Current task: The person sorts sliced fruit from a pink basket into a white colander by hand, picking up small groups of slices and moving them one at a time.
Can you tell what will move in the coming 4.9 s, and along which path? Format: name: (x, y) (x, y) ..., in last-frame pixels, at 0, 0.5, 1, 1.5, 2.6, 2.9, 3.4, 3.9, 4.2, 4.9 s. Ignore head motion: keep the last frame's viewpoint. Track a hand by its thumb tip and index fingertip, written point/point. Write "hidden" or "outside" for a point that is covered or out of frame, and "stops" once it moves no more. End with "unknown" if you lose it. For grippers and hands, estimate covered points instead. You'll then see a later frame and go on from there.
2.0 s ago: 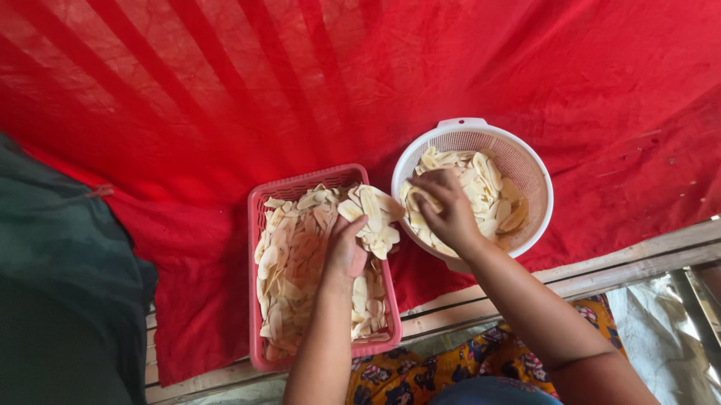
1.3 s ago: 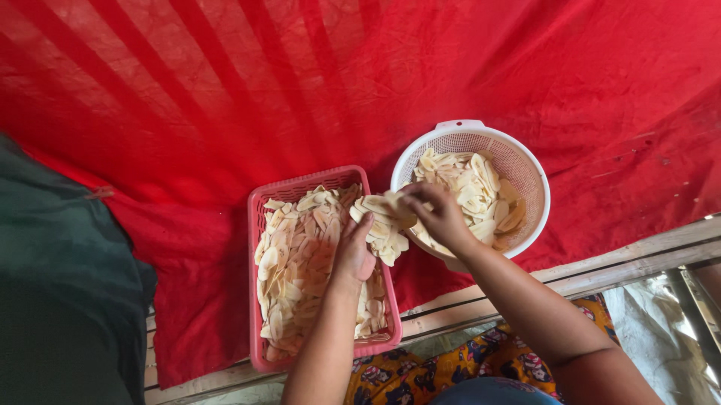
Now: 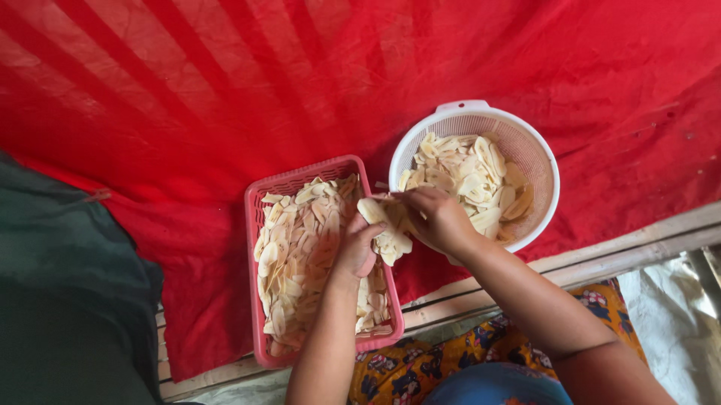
bunch of banana slices: (386, 227) (390, 236) (391, 230) (391, 229) (384, 195) (391, 200) (377, 198) (370, 191) (381, 193) (401, 211)
left hand: (383, 225)/(384, 203) (391, 227)/(391, 208) (385, 222)/(388, 200) (390, 232)/(388, 195) (378, 203)/(368, 177) (386, 198)/(377, 172) (379, 198)/(371, 173) (360, 190)/(366, 179) (362, 186)/(384, 176) (388, 193)/(397, 179)
right hand: (403, 218)/(393, 200) (404, 207)/(397, 183) (441, 183)/(430, 158) (396, 220)/(391, 195) (413, 194)/(409, 185) (415, 185)/(412, 174) (463, 154)/(454, 146) (385, 228)/(374, 215) (389, 211)/(384, 190) (396, 185)/(398, 164)

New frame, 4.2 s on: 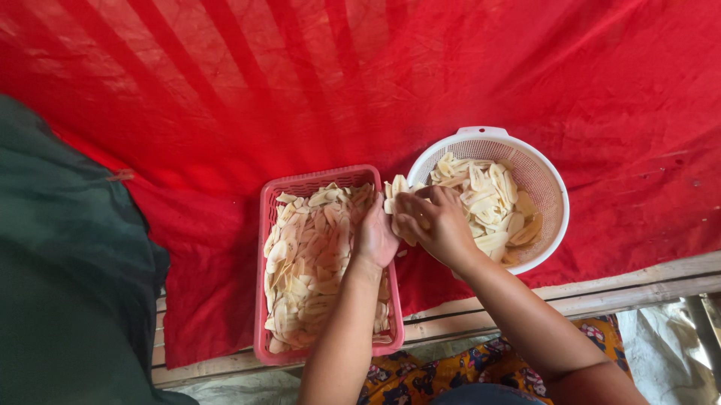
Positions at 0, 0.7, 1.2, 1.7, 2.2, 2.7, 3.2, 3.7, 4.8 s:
bunch of banana slices: (398, 202) (414, 222) (416, 218) (426, 223) (413, 221) (393, 213) (393, 194) (401, 208) (398, 206)
left hand: (379, 194)/(401, 187) (403, 203)/(414, 191) (404, 203)/(414, 187) (425, 220)/(431, 196) (410, 209)/(410, 189) (390, 197)/(389, 178) (393, 198)/(391, 180) (374, 194)/(398, 184) (385, 200)/(392, 177)
right hand: (404, 220)/(401, 199) (413, 197)/(417, 177) (488, 155)/(484, 139) (439, 179)/(439, 173) (427, 201)/(427, 188) (433, 196)/(431, 174) (421, 203)/(419, 188) (415, 222)/(406, 191) (424, 218)/(418, 209)

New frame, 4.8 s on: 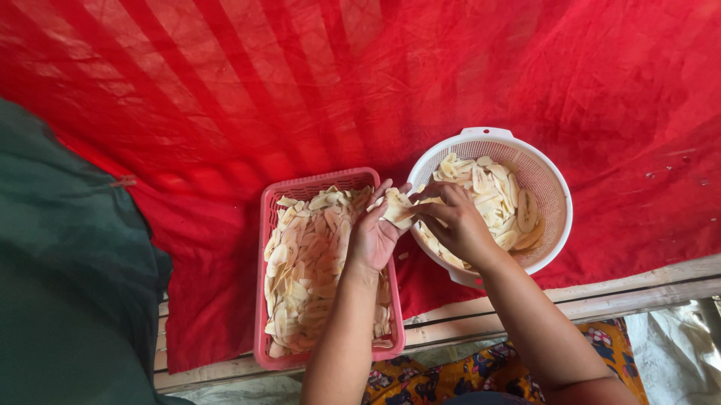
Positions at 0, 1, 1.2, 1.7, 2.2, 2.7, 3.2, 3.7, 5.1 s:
bunch of banana slices: (397, 208) (397, 206) (398, 205) (381, 211) (388, 203) (398, 202) (406, 204) (402, 205) (400, 212)
left hand: (383, 202)/(390, 179) (408, 223)/(397, 177) (409, 223)/(397, 180) (390, 205)/(396, 187) (399, 210)/(400, 188) (402, 209)/(409, 187) (401, 218)/(412, 186) (399, 204)/(410, 181) (414, 210)/(416, 201)
right hand: (423, 220)/(416, 211) (477, 178)/(471, 167) (462, 286)/(450, 279) (394, 226)/(373, 211) (411, 219)/(401, 206) (423, 219)/(415, 205) (448, 188)/(445, 186) (416, 221)/(412, 198) (421, 219)/(420, 202)

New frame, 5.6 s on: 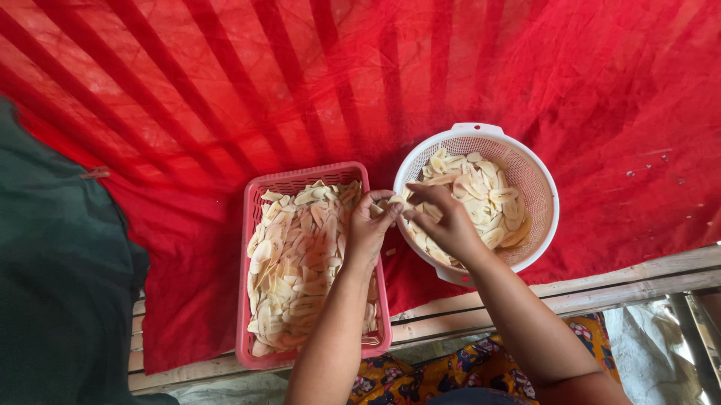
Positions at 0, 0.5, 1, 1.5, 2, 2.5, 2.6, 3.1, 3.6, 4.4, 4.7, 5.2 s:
bunch of banana slices: hidden hidden hidden (317, 203) (319, 202) (337, 195) (345, 199) (383, 200) (386, 202) (383, 200) (382, 197) (395, 203)
left hand: (398, 206)/(394, 197) (373, 192)/(398, 186) (395, 206)/(398, 184) (314, 200)/(288, 190) (333, 222)/(316, 204) (330, 190)/(323, 178) (338, 195)/(339, 183) (375, 195)/(372, 186) (374, 198)/(377, 189) (377, 196)/(377, 185) (373, 194)/(373, 184) (394, 200)/(395, 187)
right hand: (410, 216)/(408, 189) (408, 217)/(408, 190) (442, 189)/(440, 171) (442, 195)/(428, 180) (434, 197)/(426, 185) (425, 200)/(421, 192) (429, 202)/(423, 190) (395, 228)/(393, 196) (409, 212)/(408, 204) (425, 211)/(407, 192) (407, 216)/(397, 205) (432, 193)/(426, 171)

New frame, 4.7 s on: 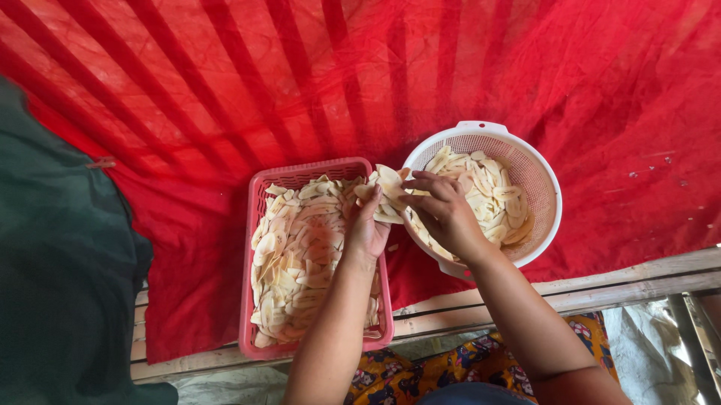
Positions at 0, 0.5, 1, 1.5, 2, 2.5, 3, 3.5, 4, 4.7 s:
bunch of banana slices: (386, 192) (399, 199) (402, 204) (398, 212) (402, 212) (404, 216) (402, 222) (396, 213) (399, 218) (393, 210)
left hand: (377, 189)/(378, 180) (399, 196)/(399, 183) (390, 193)/(401, 184) (405, 203)/(406, 188) (406, 205)/(408, 191) (405, 220)/(409, 203) (407, 222)/(411, 206) (390, 208)/(397, 194) (399, 215)/(404, 199) (390, 203)/(397, 190)
right hand: (411, 211)/(402, 200) (437, 189)/(431, 167) (460, 178)/(459, 161) (416, 215)/(406, 189) (461, 179)/(460, 154) (445, 180)/(421, 182) (431, 196)/(421, 188) (441, 183)/(436, 173) (437, 187)/(433, 175) (448, 181)/(442, 176)

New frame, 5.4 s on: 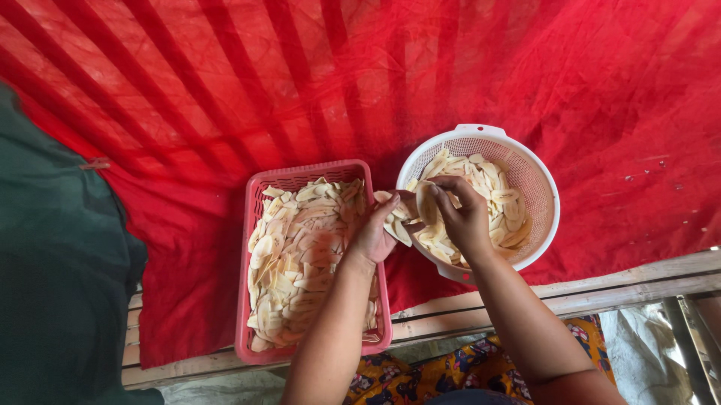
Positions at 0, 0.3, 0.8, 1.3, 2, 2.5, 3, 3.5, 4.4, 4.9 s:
bunch of banana slices: (397, 216) (395, 213) (387, 207) (389, 208) (389, 209) (390, 214) (390, 213) (385, 213) (380, 214) (405, 233)
left hand: (396, 196)/(412, 195) (408, 203)/(409, 197) (396, 198)/(394, 191) (402, 202)/(400, 194) (402, 204)/(402, 194) (402, 198)/(405, 197) (404, 202)/(408, 197) (385, 195)/(393, 194) (386, 193)/(394, 192) (425, 223)/(430, 222)
right hand: (434, 190)/(431, 183) (444, 187)/(443, 180) (424, 201)/(423, 183) (431, 190)/(428, 181) (460, 179)/(458, 172) (451, 185)/(448, 174) (445, 186)/(441, 175) (407, 221)/(404, 194) (440, 192)/(436, 182) (422, 210)/(415, 196)

